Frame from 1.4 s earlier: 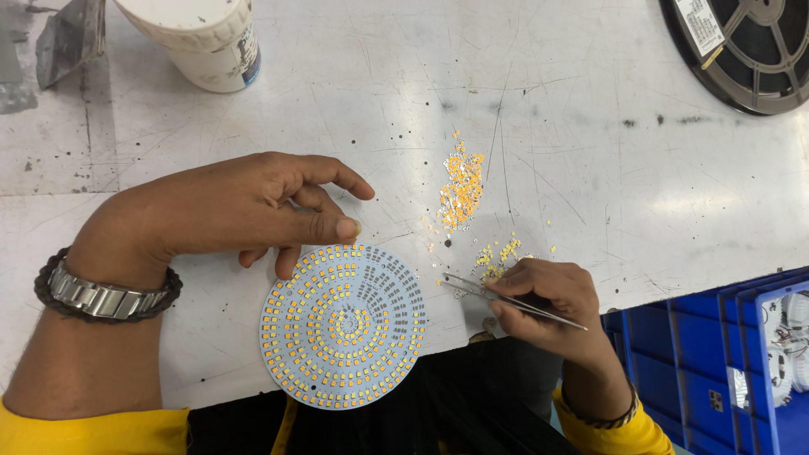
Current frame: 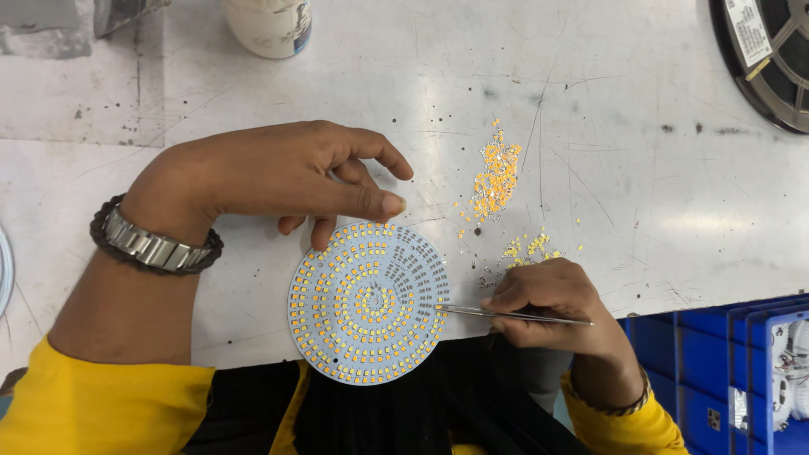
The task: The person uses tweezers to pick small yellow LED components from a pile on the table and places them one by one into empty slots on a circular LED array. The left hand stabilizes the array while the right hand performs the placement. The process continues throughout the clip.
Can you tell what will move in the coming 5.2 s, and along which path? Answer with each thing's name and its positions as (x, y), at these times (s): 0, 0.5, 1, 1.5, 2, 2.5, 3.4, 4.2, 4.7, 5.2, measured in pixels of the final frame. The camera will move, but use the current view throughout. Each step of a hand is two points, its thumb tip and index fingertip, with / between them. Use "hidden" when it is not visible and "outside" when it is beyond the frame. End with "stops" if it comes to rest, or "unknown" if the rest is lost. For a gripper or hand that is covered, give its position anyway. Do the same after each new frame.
metal tweezers: (516, 316) (525, 322) (521, 327) (541, 306) (519, 291) (527, 311) (496, 351) (507, 334) (525, 279) (518, 282)
small yellow LED chip: hidden hidden hidden hidden (456, 246) (443, 272) (419, 319) (423, 312) hidden hidden
left hand: (406, 211)/(402, 176) (405, 210)/(404, 175) (403, 213)/(399, 182) (389, 215)/(391, 190) (401, 215)/(401, 188) (401, 213)/(404, 181) (409, 210)/(403, 182) (404, 210)/(407, 178) (401, 215)/(402, 184) (404, 217)/(403, 184)
right hand: (493, 325)/(499, 315) (505, 329)/(511, 318) (504, 334)/(512, 321) (513, 302)/(516, 293) (494, 287)/(501, 274) (492, 306)/(502, 295) (472, 345)/(484, 335) (482, 334)/(492, 325) (499, 271)/(510, 260) (493, 281)/(502, 267)

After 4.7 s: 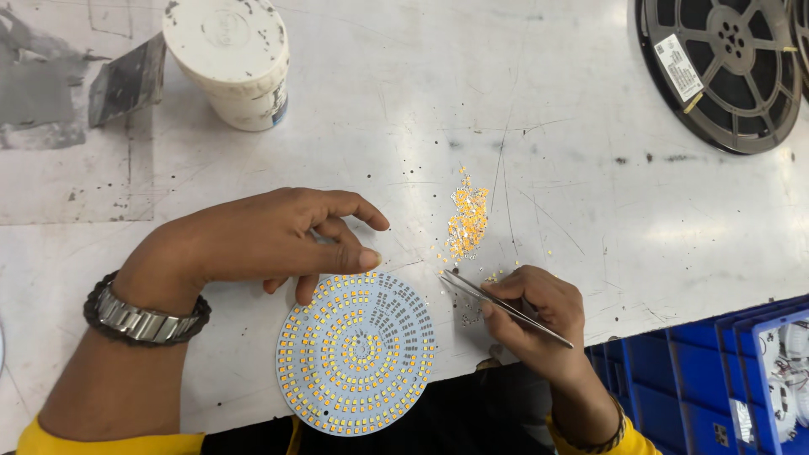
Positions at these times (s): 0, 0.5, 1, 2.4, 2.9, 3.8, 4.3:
metal tweezers: (508, 310) (502, 314) (499, 320) (485, 366) (494, 331) (499, 358) (556, 337)
small yellow LED chip: (441, 274) (441, 274) (427, 294) (399, 352) (405, 338) (409, 353) hidden
right hand: (483, 305)/(492, 293) (478, 314)/(485, 300) (478, 320)/(485, 307) (461, 367)/(469, 354) (477, 347)/(473, 327) (477, 368)/(482, 354) (532, 338)/(530, 324)

